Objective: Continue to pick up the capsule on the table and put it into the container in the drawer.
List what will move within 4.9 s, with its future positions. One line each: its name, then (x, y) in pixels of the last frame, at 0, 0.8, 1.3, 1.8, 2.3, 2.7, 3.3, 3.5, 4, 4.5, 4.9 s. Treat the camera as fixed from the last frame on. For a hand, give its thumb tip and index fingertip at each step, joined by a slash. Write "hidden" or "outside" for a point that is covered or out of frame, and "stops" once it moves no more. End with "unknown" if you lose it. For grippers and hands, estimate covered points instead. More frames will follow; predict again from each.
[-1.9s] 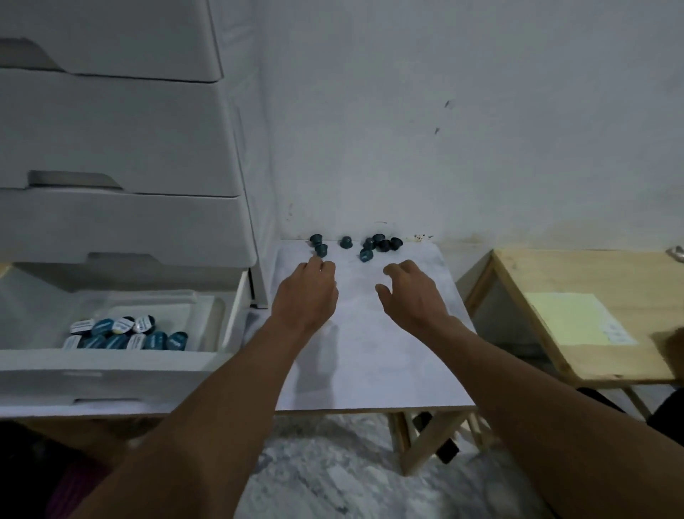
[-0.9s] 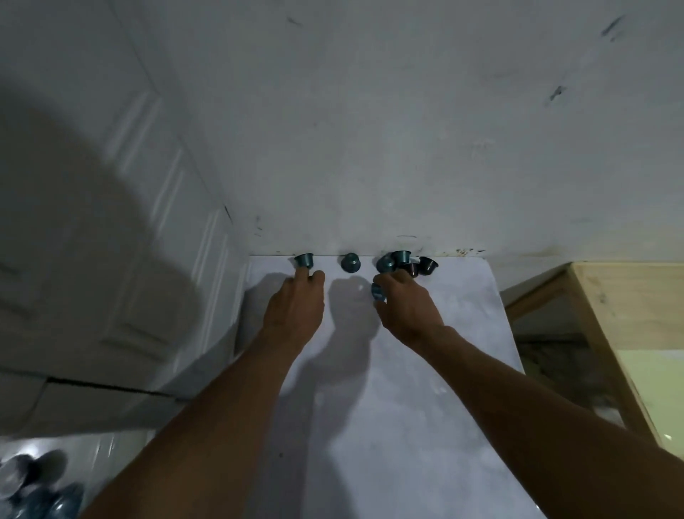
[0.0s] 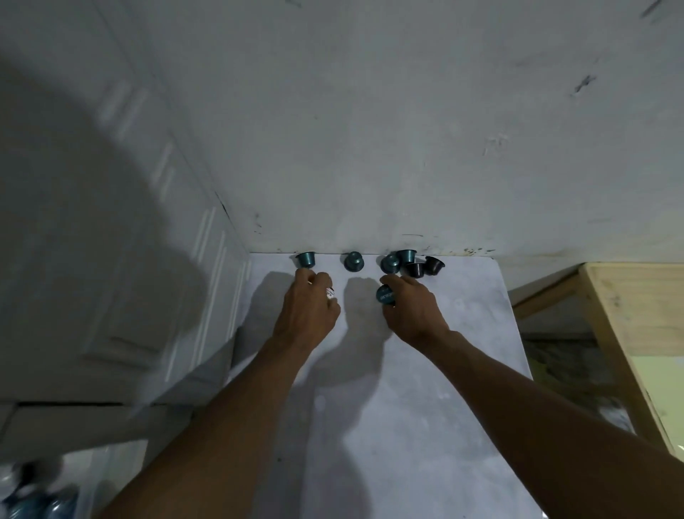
white-lidded coffee capsule: (329, 292) (309, 509) outside outside outside outside (16, 465) (25, 472) (38, 471) (38, 477) (31, 482)
teal coffee capsule: (385, 294) (418, 471) outside outside (29, 488) (54, 462) (72, 460) (73, 466) (73, 466) (70, 478) (69, 480)
left hand: (332, 297)/(327, 285) outside/(314, 500) outside outside outside outside (4, 496)/(29, 443) (14, 497)/(37, 448) (25, 468)/(47, 443) (20, 475)/(53, 444) outside
right hand: (393, 304)/(382, 282) outside/(416, 457) outside outside outside (31, 500)/(33, 453) (48, 491)/(55, 449) (47, 492)/(56, 446) (48, 488)/(64, 455) (52, 488)/(70, 465) (46, 466)/(61, 437)

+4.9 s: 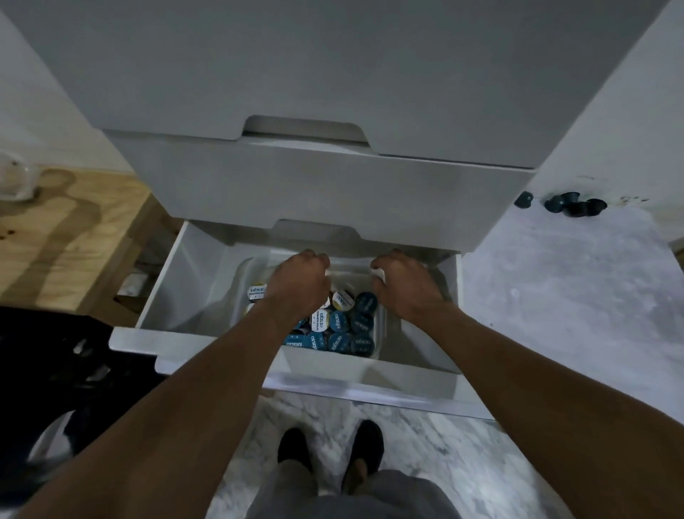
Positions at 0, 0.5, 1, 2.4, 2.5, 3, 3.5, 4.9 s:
white-lidded coffee capsule: (489, 198) (489, 198) (489, 198) hidden hidden hidden (497, 186) (540, 319)
teal coffee capsule: (524, 199) (524, 199) (524, 199) (524, 199) (524, 199) (520, 200) (521, 207) (579, 287)
left hand: (325, 273)/(325, 260) (329, 288)/(328, 268) (492, 339)/(496, 323) (532, 199)/(530, 201) (527, 185)/(510, 199) (489, 207)/(491, 201) (500, 202)/(500, 193) (547, 338)/(542, 308)
right hand: (376, 277)/(374, 267) (427, 299)/(436, 279) (627, 368)/(641, 347) (601, 194)/(598, 178) (583, 191)/(577, 177) (532, 194)/(525, 188) (535, 197)/(529, 194) (597, 320)/(597, 284)

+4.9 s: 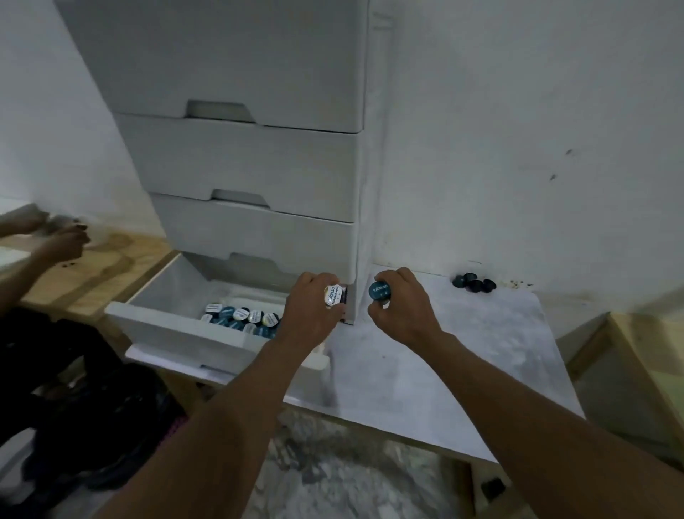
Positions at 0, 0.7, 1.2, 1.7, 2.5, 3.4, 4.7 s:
white-lidded coffee capsule: (335, 294) (187, 284) (200, 280) (214, 283) hidden (212, 302) (156, 288)
teal coffee capsule: (379, 291) (244, 288) (239, 292) (240, 293) (240, 299) (235, 299) hidden
left hand: (342, 309)/(341, 291) (195, 293)/(198, 271) (202, 285)/(208, 269) (217, 292)/(223, 276) (217, 292)/(225, 287) (208, 289)/(219, 289) (221, 274)/(230, 263)
right hand: (376, 304)/(377, 283) (238, 299)/(234, 279) (229, 298)/(233, 280) (232, 299)/(236, 288) (239, 301)/(239, 295) (239, 298)/(233, 294) (270, 295)/(288, 287)

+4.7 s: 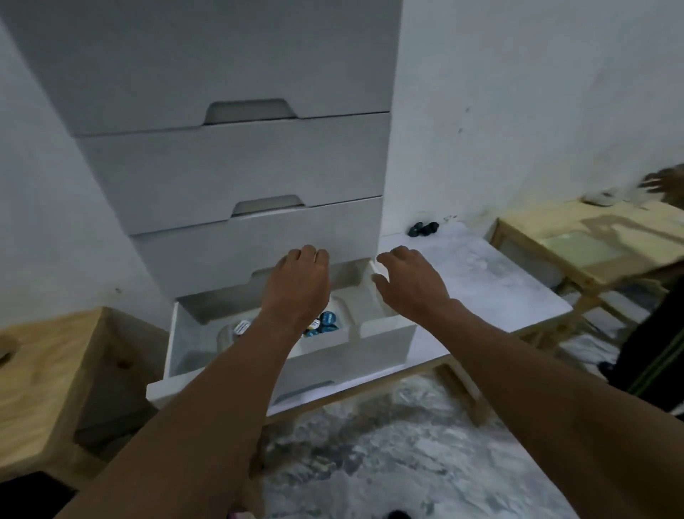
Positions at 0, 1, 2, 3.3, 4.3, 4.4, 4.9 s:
dark capsule with teal lid: (425, 230) (425, 230) (429, 228) (430, 226) (464, 236) (461, 244) (379, 292)
dark capsule with teal lid: (433, 227) (433, 227) (435, 224) (448, 221) (482, 220) (477, 228) (400, 266)
left hand: (315, 277)/(316, 265) (467, 226)/(466, 218) (430, 218)/(425, 220) (439, 224)/(427, 214) (484, 236)/(464, 227) (480, 244)/(459, 234) (400, 291)/(379, 281)
right hand: (380, 272)/(382, 261) (513, 211)/(508, 205) (443, 214)/(440, 215) (448, 223)/(444, 215) (490, 227)/(479, 214) (486, 236)/(472, 221) (406, 278)/(395, 264)

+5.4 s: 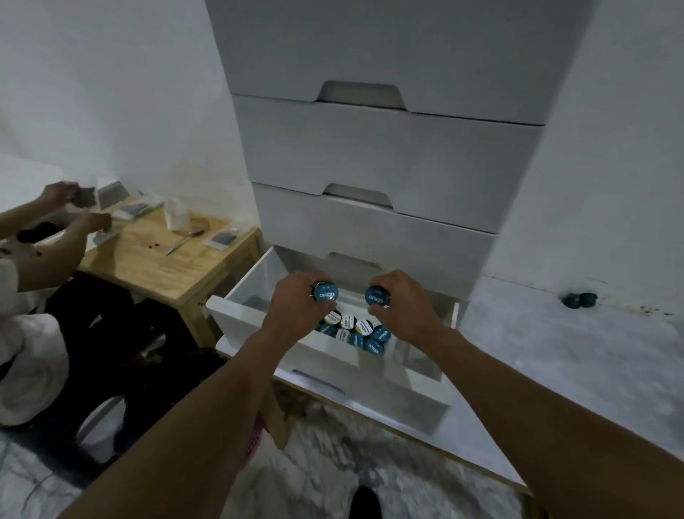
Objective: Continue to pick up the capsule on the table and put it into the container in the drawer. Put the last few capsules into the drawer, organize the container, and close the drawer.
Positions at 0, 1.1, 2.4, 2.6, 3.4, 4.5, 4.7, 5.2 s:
dark capsule with teal lid: (325, 292) (341, 296) (343, 303) stops
dark capsule with teal lid: (376, 296) (359, 304) (357, 308) stops
left hand: (333, 305)/(331, 292) (336, 300)/(347, 285) (339, 300)/(345, 294) (334, 298)/(344, 295) (330, 281)/(334, 273) (551, 325)/(543, 309) (619, 335)/(610, 319) (620, 325)/(612, 311)
right hand: (370, 307)/(371, 287) (355, 311)/(355, 294) (361, 305)/(357, 300) (358, 305)/(354, 301) (370, 300)/(374, 299) (650, 359)/(663, 349) outside outside

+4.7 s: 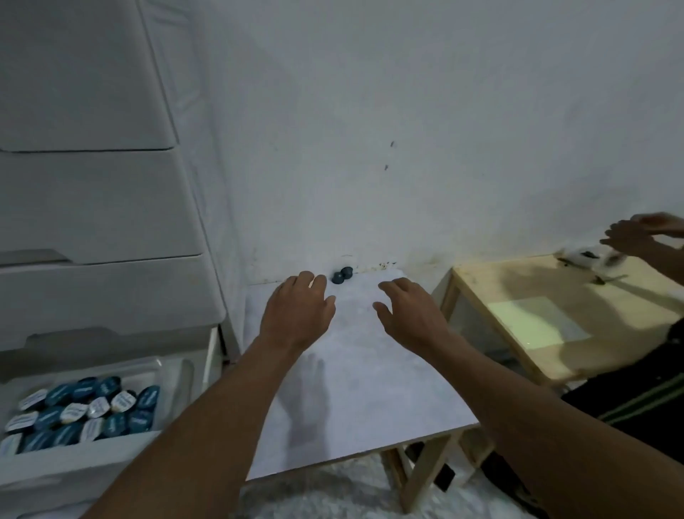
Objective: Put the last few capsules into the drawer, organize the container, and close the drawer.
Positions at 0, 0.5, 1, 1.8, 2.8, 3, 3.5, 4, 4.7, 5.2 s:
teal coffee capsule: (338, 277) (338, 277) (338, 277) (340, 277) (336, 282) (331, 284) (320, 283) (328, 263) (263, 328) (47, 404)
white-lidded coffee capsule: (346, 272) (346, 272) (346, 272) (347, 274) (343, 273) (341, 276) (342, 280) (356, 259) (313, 307) (153, 368)
left hand: (323, 304)/(314, 294) (341, 290)/(333, 282) (333, 281)/(331, 275) (339, 274)/(336, 270) (335, 279)/(334, 275) (332, 280)/(329, 277) (324, 280)/(321, 278) (338, 266)/(331, 256) (278, 337)/(264, 317) (59, 412)/(53, 393)
right hand: (378, 302)/(383, 287) (388, 278)/(389, 271) (359, 264)/(359, 259) (348, 269)/(349, 269) (341, 275)/(342, 266) (340, 275)/(338, 268) (342, 280)/(337, 270) (356, 263)/(349, 250) (315, 320)/(304, 294) (147, 390)/(133, 368)

